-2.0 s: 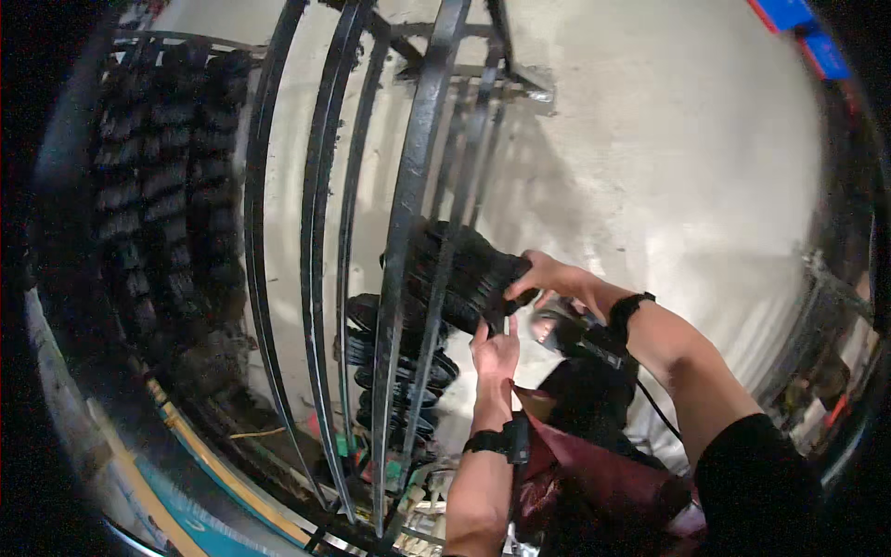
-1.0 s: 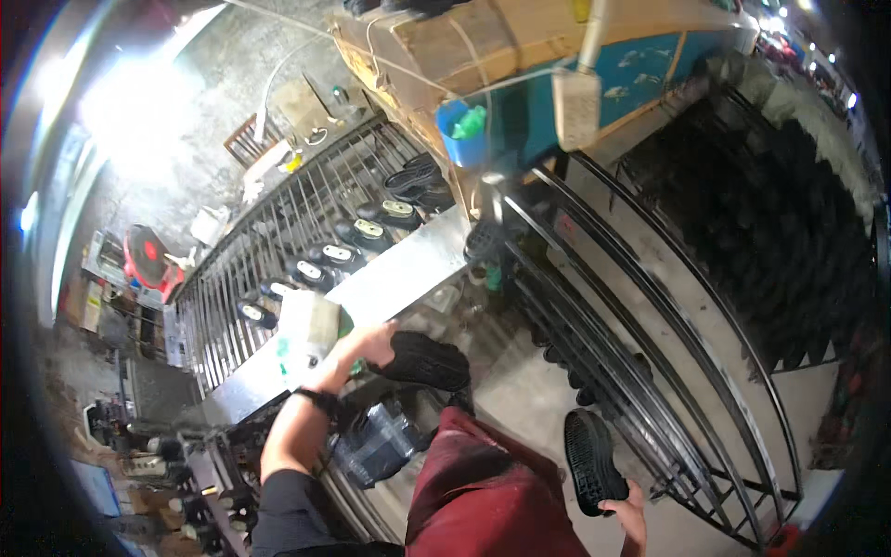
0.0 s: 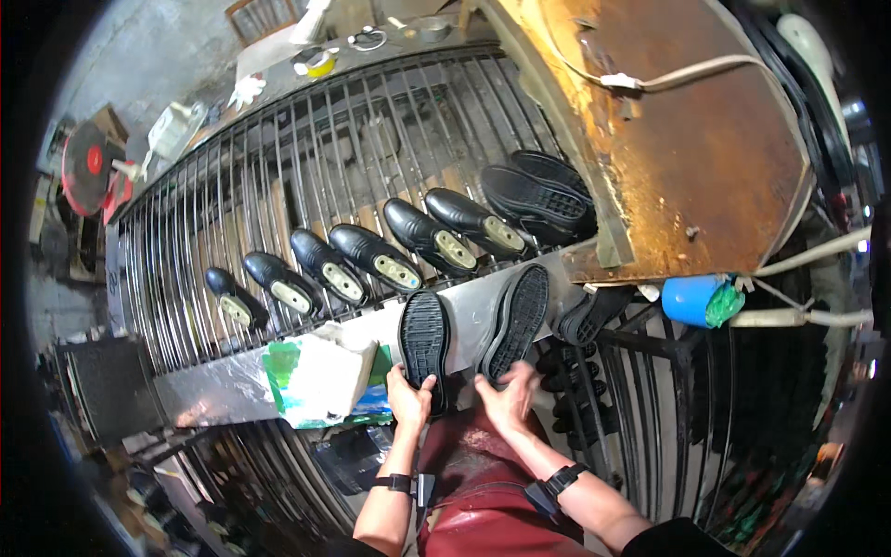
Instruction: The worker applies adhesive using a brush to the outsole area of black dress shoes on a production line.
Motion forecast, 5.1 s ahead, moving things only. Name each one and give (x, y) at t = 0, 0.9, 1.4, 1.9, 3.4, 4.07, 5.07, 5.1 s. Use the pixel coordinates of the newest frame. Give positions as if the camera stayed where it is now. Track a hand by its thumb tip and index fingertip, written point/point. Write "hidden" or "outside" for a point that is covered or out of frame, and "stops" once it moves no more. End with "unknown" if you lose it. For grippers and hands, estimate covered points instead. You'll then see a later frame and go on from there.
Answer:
black rubber sole: (518, 320) (462, 195) (479, 206) stops
black rubber sole: (425, 344) (412, 220) (438, 215) stops
black rubber sole: hidden (498, 329) (498, 329) (528, 316) (374, 236) stops
black rubber sole: hidden hidden (427, 345) (431, 335) (289, 235) (313, 239) (300, 248) (300, 248)
black rubber sole: hidden hidden hidden hidden (517, 305) (507, 313) (336, 238) (313, 239)
black rubber sole: hidden hidden hidden hidden (429, 352) (429, 352) (218, 278) (217, 273)
left hand: (429, 376)/(402, 368) (429, 232)/(429, 242) (432, 248)/(425, 249) (455, 372)/(408, 346) (317, 237)/(292, 261) (346, 232)/(300, 265) (229, 295)/(223, 290) (230, 290)/(225, 288)
right hand: (472, 381)/(500, 371) (485, 235)/(506, 218) (487, 258)/(525, 221) (491, 353)/(529, 356) (372, 295)/(383, 269) (473, 353)/(499, 323) (363, 309)/(370, 243) (340, 301)/(350, 240)

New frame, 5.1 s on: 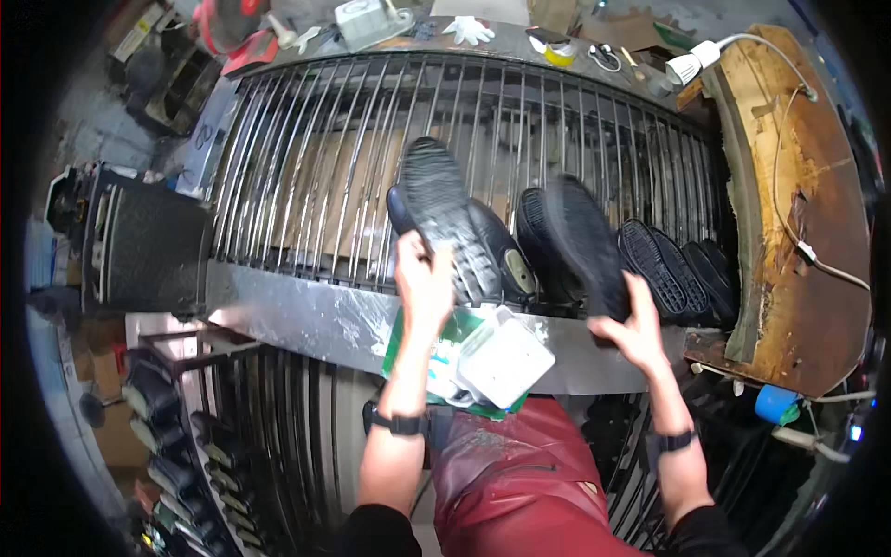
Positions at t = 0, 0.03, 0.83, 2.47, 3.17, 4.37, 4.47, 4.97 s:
black rubber sole: (585, 248) (557, 236) (498, 232) (512, 241) stops
black rubber sole: (448, 220) (431, 211) (416, 217) (432, 206) stops
black dress shoe with pink underside: hidden hidden hidden (229, 444) (293, 386) (341, 321) (331, 311) (337, 304)
glue brush with translucent handle: hidden hidden (442, 389) hidden (467, 393) (467, 397) (461, 394) (455, 389)
green and blue plastic sheet: (445, 359) (445, 359) (445, 359) (424, 357) (425, 349) stops
left hand: (445, 245)/(433, 234) (431, 235)/(420, 228) (421, 222)/(427, 223) (210, 451)/(207, 444) (299, 401)/(281, 370) (345, 323)/(325, 310) (336, 309)/(317, 300) (344, 302)/(323, 289)
right hand: (594, 326)/(621, 272) (573, 309)/(600, 259) (514, 268)/(541, 240) (426, 385)/(437, 376) (460, 395)/(463, 395) (459, 396)/(461, 397) (455, 394)/(458, 395) (450, 390)/(453, 392)

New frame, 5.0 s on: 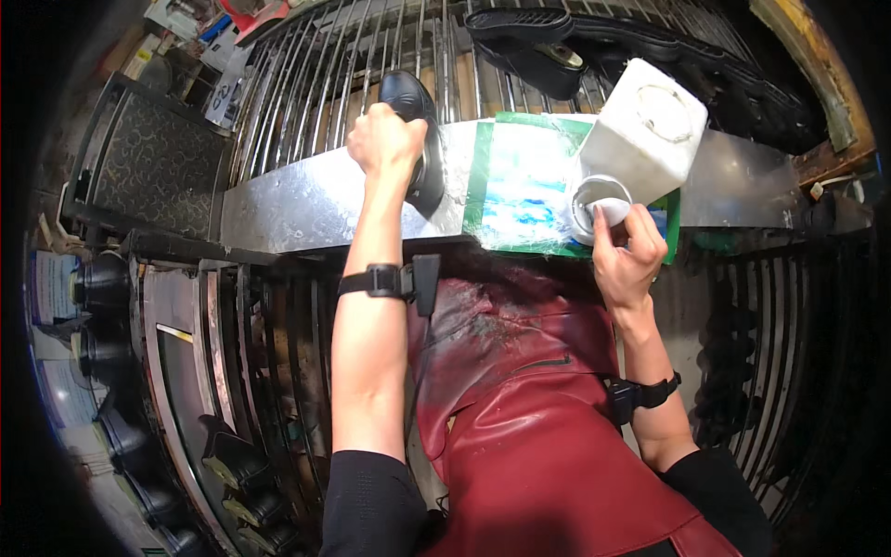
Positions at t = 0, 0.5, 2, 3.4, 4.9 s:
black dress shoe with pink underside: (412, 139) (378, 149) (433, 277) (436, 281) (434, 242)
glue brush with translucent handle: (610, 212) (605, 214) (503, 244) (513, 357) (626, 230)
left hand: (423, 128)/(392, 122) (362, 137)/(345, 139) (421, 286)/(417, 274) (421, 272)/(419, 249) (408, 294)/(399, 241)
right hand: (605, 212)/(611, 210) (598, 213)/(605, 211) (500, 244)/(499, 240) (510, 364)/(495, 349) (622, 221)/(623, 221)

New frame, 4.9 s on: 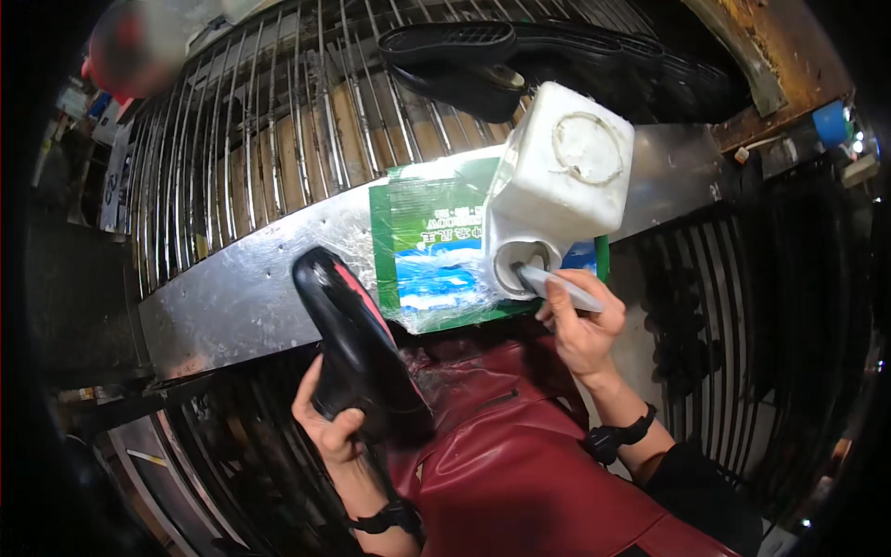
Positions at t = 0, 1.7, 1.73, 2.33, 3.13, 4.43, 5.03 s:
black dress shoe with pink underside: (359, 348) (376, 359) (376, 360) (343, 307) (303, 132) stops
black dress shoe with pink underside: outside outside outside outside outside (375, 375) (376, 380)
glue brush with translucent handle: (557, 287) (522, 477) (520, 472) (473, 254) (477, 234) (478, 322) (398, 276)
left hand: (355, 411)/(323, 351) (344, 376)/(354, 346) (351, 381)/(349, 347) (302, 318)/(317, 280) (242, 515)/(226, 524) (368, 381)/(359, 372) (368, 385)/(361, 377)
right hand: (551, 281)/(551, 275) (514, 480)/(495, 481) (516, 478)/(494, 482) (464, 261)/(469, 244) (534, 260)/(508, 220) (485, 311)/(476, 308) (387, 266)/(392, 274)

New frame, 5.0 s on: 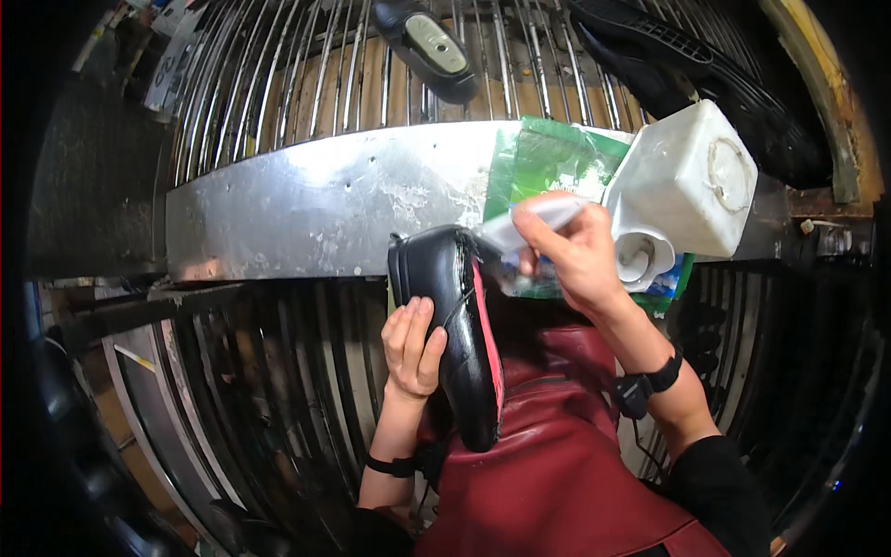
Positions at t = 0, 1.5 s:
black dress shoe with pink underside: (452, 331) (448, 214)
glue brush with translucent handle: (526, 227) (622, 282)
left hand: (438, 335)/(439, 325) (440, 271)/(444, 169)
right hand: (520, 213)/(518, 223) (613, 305)/(614, 271)

